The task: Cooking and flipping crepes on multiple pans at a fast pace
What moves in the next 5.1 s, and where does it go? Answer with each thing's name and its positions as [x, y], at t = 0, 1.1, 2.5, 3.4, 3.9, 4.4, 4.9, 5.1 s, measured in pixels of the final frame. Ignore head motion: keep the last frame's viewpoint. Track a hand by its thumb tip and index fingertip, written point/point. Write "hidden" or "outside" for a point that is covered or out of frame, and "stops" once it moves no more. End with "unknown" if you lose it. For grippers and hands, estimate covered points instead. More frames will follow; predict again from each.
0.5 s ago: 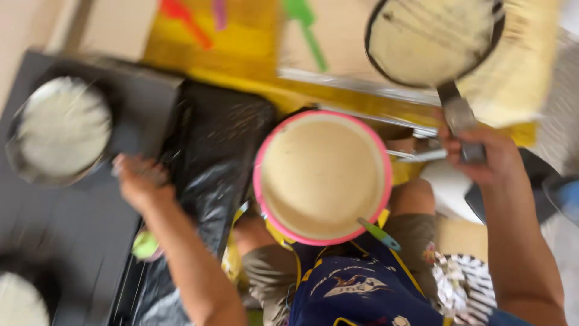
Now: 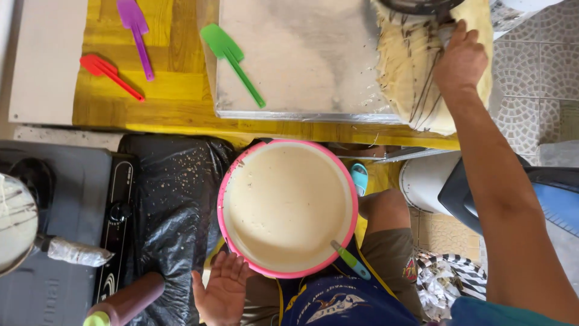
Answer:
black frying pan with wrapped handle: [421, 4] outside [281, 267] outside [212, 293] [250, 259] [250, 262] [242, 247]
chocolate squeeze bottle with green cap: [127, 302] [127, 302] [348, 300] [144, 266] [141, 275] stops
ladle with green handle: [344, 254] hidden hidden hidden hidden [349, 211] [354, 224] [344, 229]
left hand: [191, 273]/[223, 255] outside outside outside outside outside outside [245, 310]/[236, 314]
right hand: [446, 59]/[470, 17] [139, 316]/[117, 276] [326, 316]/[326, 272] [142, 289]/[133, 256] [328, 263]/[327, 241] [380, 231]/[384, 230] [406, 249]/[400, 232] [401, 262]/[394, 245]

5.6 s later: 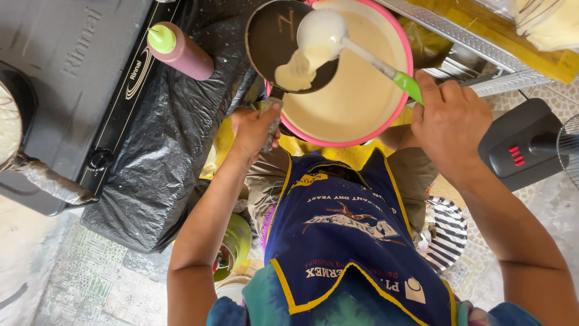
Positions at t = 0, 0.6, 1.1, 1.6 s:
black frying pan with wrapped handle: [291, 47] [297, 44] [337, 84] [351, 76]
ladle with green handle: [362, 54] [347, 69] [361, 73] [383, 56]
left hand: [278, 108]/[278, 124] [304, 127]/[311, 133] [312, 126]/[308, 141] [315, 151]/[316, 156]
right hand: [423, 104]/[422, 80] [417, 115]/[407, 92] [405, 115]/[410, 95] [427, 114]/[435, 93]

